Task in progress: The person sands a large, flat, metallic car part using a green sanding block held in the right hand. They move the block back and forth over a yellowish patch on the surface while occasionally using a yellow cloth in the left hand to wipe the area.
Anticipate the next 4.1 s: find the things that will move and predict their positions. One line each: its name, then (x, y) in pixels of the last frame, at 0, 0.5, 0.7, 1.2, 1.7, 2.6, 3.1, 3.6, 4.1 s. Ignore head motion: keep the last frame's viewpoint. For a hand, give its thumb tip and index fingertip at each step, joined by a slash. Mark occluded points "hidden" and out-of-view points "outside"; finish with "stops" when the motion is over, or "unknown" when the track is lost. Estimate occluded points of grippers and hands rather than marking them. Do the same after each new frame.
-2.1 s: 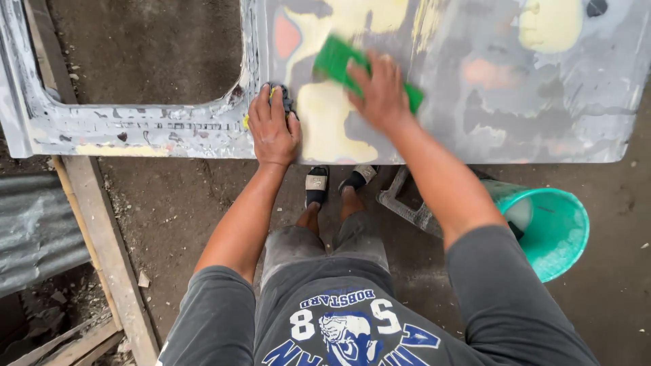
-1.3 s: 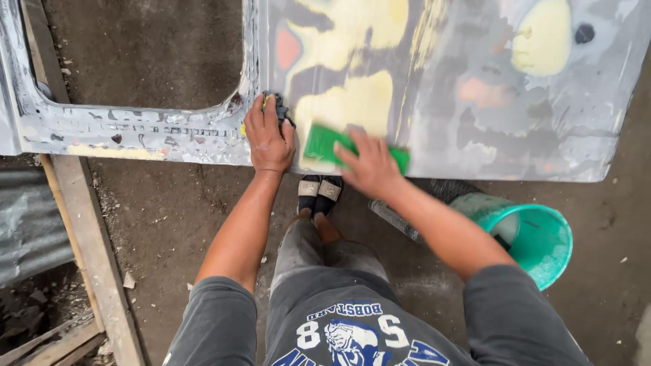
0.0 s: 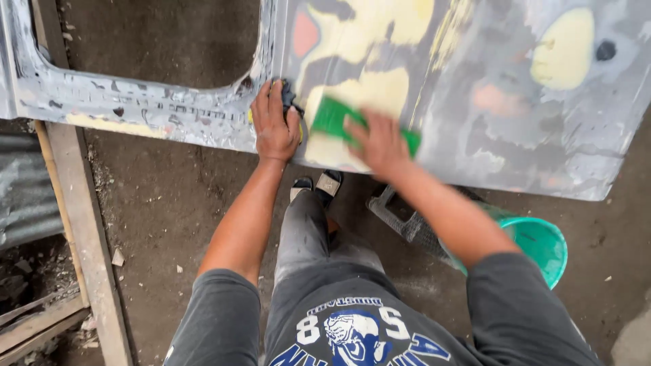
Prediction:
green sanding block: (366, 128) (394, 63) (365, 158) (378, 90) (391, 50) (366, 159) (388, 82) (399, 37) (377, 113)
right hand: (353, 149)/(348, 123) (373, 81)/(380, 49) (352, 170)/(348, 141) (359, 111)/(363, 80) (368, 70)/(375, 38) (355, 171)/(348, 144) (363, 109)/(365, 80) (376, 57)/(383, 23) (360, 131)/(357, 106)

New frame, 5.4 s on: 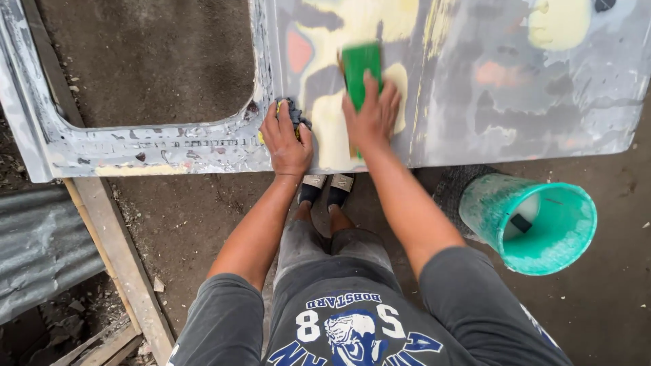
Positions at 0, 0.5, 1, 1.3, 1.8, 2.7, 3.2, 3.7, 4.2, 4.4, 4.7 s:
green sanding block: (364, 99) (359, 148) (354, 153) (376, 64) (364, 116) (393, 54) (404, 79) (396, 152) (401, 124) (391, 160) (410, 67)
yellow and gray cloth: (284, 123) (290, 123) (300, 94) (301, 94) (304, 92) stops
left hand: (302, 126)/(282, 102) (311, 130)/(298, 103) (325, 102)/(324, 68) (324, 102)/(323, 69) (326, 101)/(325, 67) (327, 97)/(326, 63) stops
right hand: (345, 100)/(367, 73) (341, 153)/(360, 128) (336, 155)/(355, 130) (355, 61)/(381, 37) (345, 116)/(366, 90) (373, 53)/(399, 23) (384, 78)/(411, 51) (378, 152)/(402, 130) (383, 120)/(410, 92) (373, 160)/(396, 135) (391, 61)/(417, 35)

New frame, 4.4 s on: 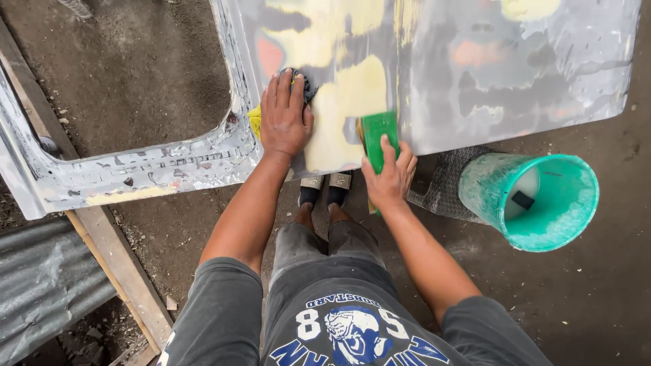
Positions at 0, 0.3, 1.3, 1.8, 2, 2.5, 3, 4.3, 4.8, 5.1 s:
green sanding block: (382, 161) (389, 64) (350, 148) (346, 82) (353, 158) (353, 105) (355, 59) (355, 59) (355, 125) (362, 75)
yellow and gray cloth: (283, 105) (284, 101) (287, 101) (290, 106) (290, 106) (294, 107) stops
left hand: (305, 109)/(298, 75) (307, 107)/(300, 72) (311, 113)/(303, 78) stops
right hand: (365, 162)/(383, 135) (369, 61)/(389, 32) (334, 155)/(347, 123) (328, 87)/(346, 49) (336, 164)/(349, 132) (334, 109)/(351, 75) (336, 64)/(355, 29) (335, 65)/(352, 27) (339, 132)/(352, 99) (343, 75)/(361, 37)

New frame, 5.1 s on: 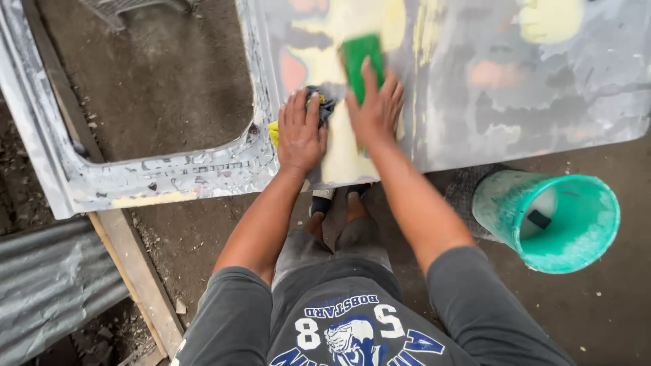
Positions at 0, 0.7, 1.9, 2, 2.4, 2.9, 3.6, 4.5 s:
green sanding block: (367, 91) (373, 110) (404, 67) (394, 95) (360, 108) (374, 177) (373, 166) (373, 103)
right hand: (349, 91)/(367, 55) (355, 116)/(374, 79) (384, 67)/(410, 33) (375, 96)/(398, 62) (341, 114)/(353, 80) (357, 185)/(367, 156) (356, 171)/(367, 143) (355, 106)/(371, 72)

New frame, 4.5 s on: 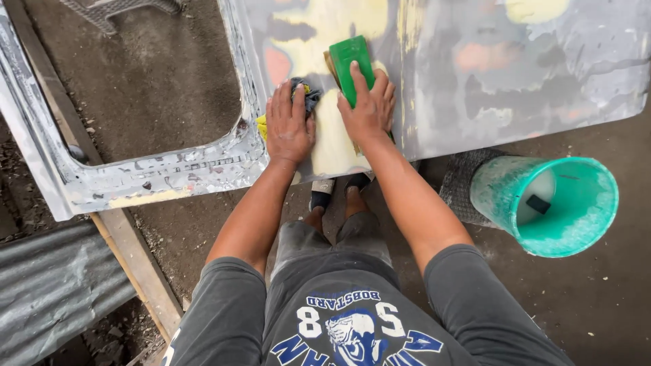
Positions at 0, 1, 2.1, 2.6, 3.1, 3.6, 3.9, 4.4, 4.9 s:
green sanding block: (359, 94) (370, 175) (367, 137) (357, 96) (364, 142) (378, 179) (355, 101) (367, 163) (373, 163)
right hand: (341, 98)/(354, 62) (351, 181)/(359, 152) (349, 143)/(358, 110) (339, 103)/(346, 68) (347, 147)/(353, 116) (360, 186)/(368, 156) (339, 106)/(346, 71) (350, 170)/(360, 138) (357, 170)/(368, 139)

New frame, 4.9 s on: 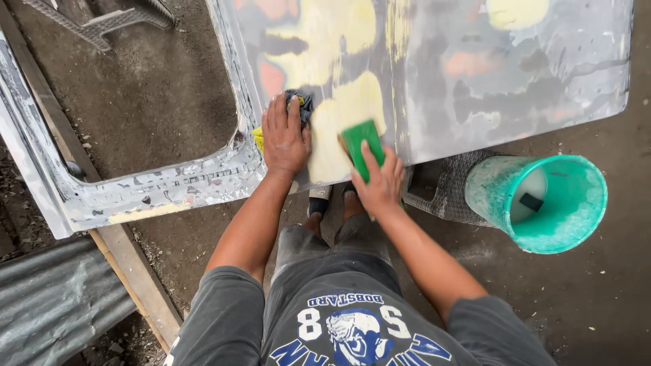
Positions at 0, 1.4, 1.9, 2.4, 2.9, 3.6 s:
green sanding block: (370, 167) (384, 117) (406, 129) (408, 127) (413, 134) (409, 146)
yellow and gray cloth: (284, 120) (288, 77) (291, 87) stops
left hand: (304, 130)/(293, 97) (312, 76)/(303, 41) (364, 185)/(354, 145) (353, 159)/(349, 118) (391, 113)/(386, 63) (334, 174)/(349, 140)
right hand: (354, 174)/(363, 143) (364, 121)/(382, 88) (388, 126)/(411, 95) (389, 129)/(410, 96) (397, 128)/(428, 103) (395, 135)/(429, 118)

